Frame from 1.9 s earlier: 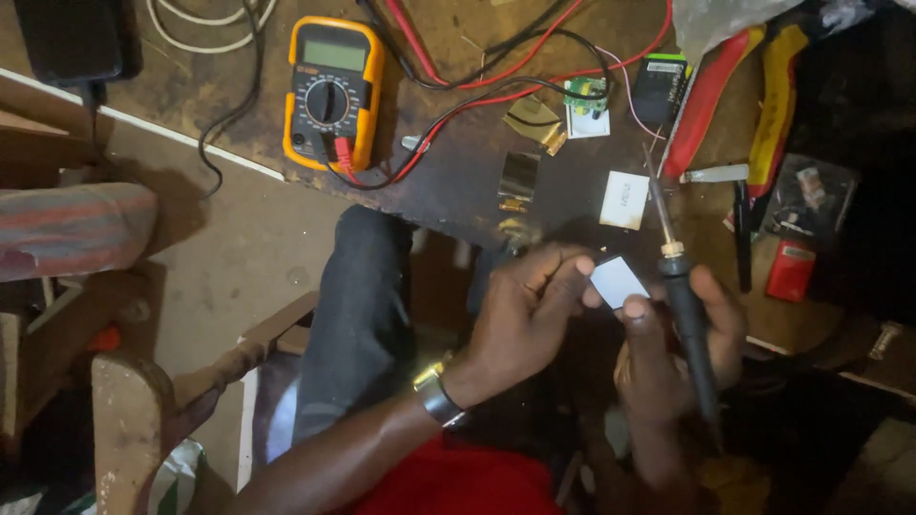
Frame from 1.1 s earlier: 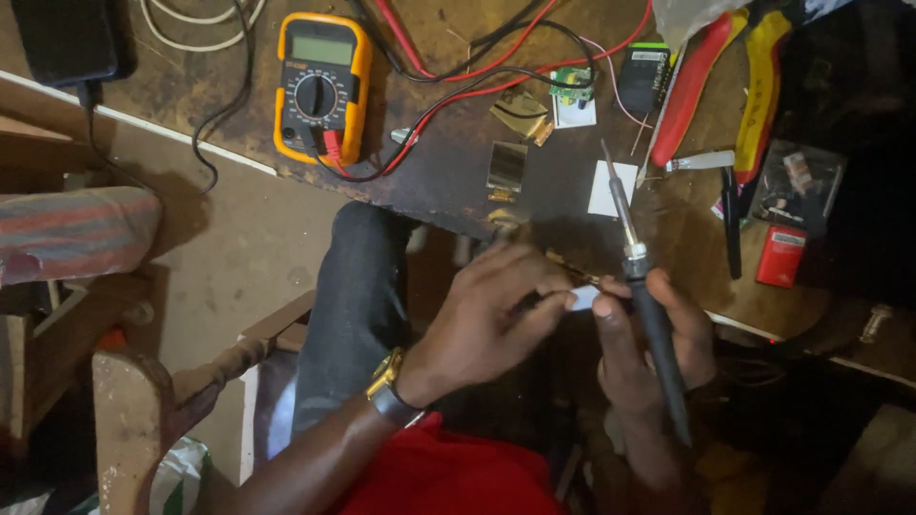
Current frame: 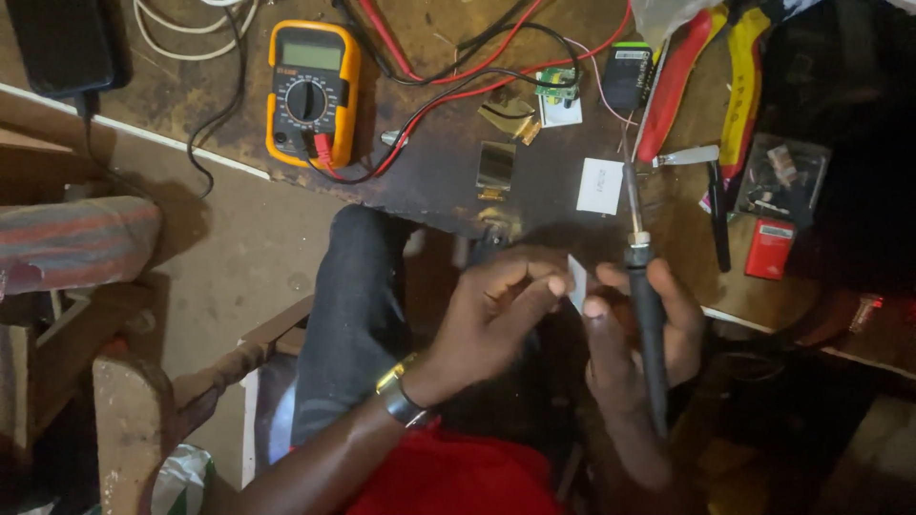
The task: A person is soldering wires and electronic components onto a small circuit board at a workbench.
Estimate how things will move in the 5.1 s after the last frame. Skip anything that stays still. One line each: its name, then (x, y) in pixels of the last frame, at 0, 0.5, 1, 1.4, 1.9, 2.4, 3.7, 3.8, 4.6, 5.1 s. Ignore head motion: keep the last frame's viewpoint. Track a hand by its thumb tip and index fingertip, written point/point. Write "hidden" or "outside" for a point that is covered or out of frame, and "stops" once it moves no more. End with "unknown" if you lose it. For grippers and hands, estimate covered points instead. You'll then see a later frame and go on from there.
black-handled soldering iron: (644, 283) (643, 279) (668, 274) (650, 274) (627, 276) (616, 286) (614, 286) (616, 287) (610, 282) (609, 283)
small plain white square panel: (577, 283) (566, 277) (494, 154) (486, 152) (484, 161) stops
left hand: (570, 280)/(570, 294) (548, 268)/(547, 252) (472, 152)/(504, 126) (472, 150)/(495, 122) (469, 161)/(488, 127) (475, 158)/(486, 139) stops
right hand: (597, 300)/(663, 265) (595, 291)/(662, 254) (656, 297)/(693, 256) (641, 284)/(676, 263) (625, 293)/(649, 265) (610, 291)/(630, 277) (606, 291)/(627, 278) (608, 289)/(629, 278) (602, 287)/(622, 275) (599, 287)/(619, 276)

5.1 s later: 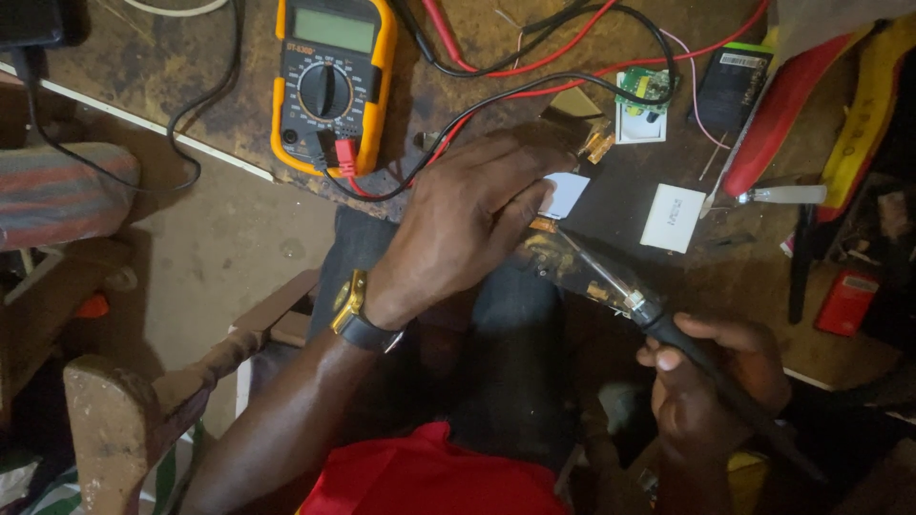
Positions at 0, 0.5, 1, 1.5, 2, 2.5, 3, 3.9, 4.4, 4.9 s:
black-handled soldering iron: (677, 338) (683, 338) (675, 338) (675, 338) (676, 338) (675, 337) (678, 335) (757, 312) (749, 282) (721, 291)
right hand: (667, 344)/(688, 328) (678, 343)/(696, 328) (664, 346)/(690, 329) (666, 343)/(686, 326) (668, 343)/(688, 326) (664, 343)/(686, 322) (669, 345)/(690, 323) (767, 297)/(734, 324) (741, 296)/(754, 270) (706, 288)/(718, 271)

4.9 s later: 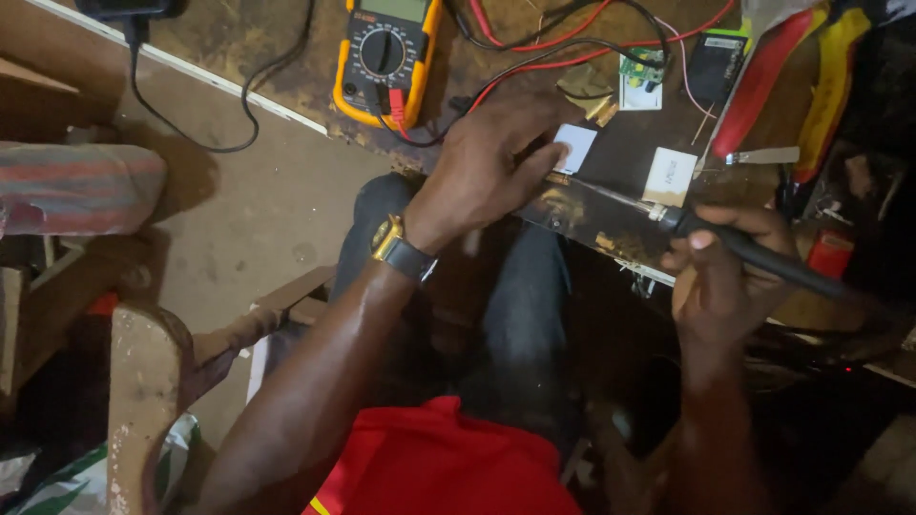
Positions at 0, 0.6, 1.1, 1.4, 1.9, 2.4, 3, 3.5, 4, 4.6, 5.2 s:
black-handled soldering iron: (710, 232) (707, 231) (706, 230) (705, 231) (698, 236) stops
left hand: (563, 144)/(576, 113) (563, 167)/(581, 109) stops
right hand: (697, 228)/(707, 216) (699, 227)/(711, 215) (695, 228)/(708, 215) (694, 227)/(706, 214) (682, 240)/(699, 224) (683, 240)/(697, 229) stops

